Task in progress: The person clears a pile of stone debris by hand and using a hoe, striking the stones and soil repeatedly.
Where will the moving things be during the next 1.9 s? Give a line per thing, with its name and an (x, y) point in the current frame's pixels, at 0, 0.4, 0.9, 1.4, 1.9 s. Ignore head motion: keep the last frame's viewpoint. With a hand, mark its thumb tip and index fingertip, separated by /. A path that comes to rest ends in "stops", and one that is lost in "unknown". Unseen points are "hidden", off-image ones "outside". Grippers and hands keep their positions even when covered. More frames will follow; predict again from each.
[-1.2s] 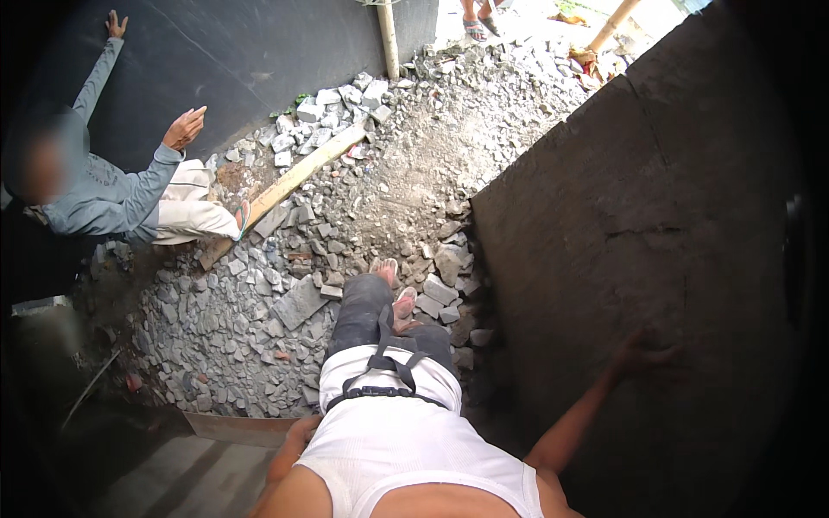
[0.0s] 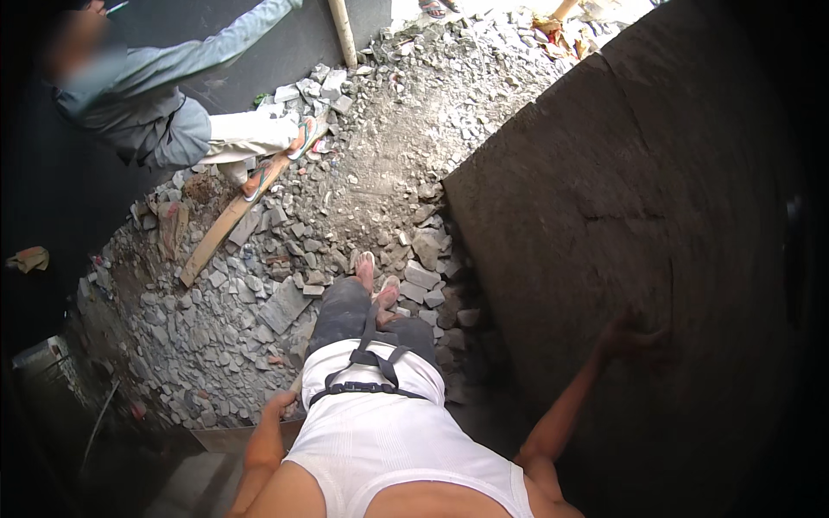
hoe with wooden handle: hidden hidden (309, 378) (294, 384) (317, 430)
left hand: (301, 395)/(296, 397) (309, 412)/(306, 418) (310, 410)/(310, 416) (294, 412)/(295, 421) (316, 447)/(323, 449)
right hand: (631, 306)/(669, 327) (642, 302)/(677, 320) (647, 301)/(680, 320) unknown

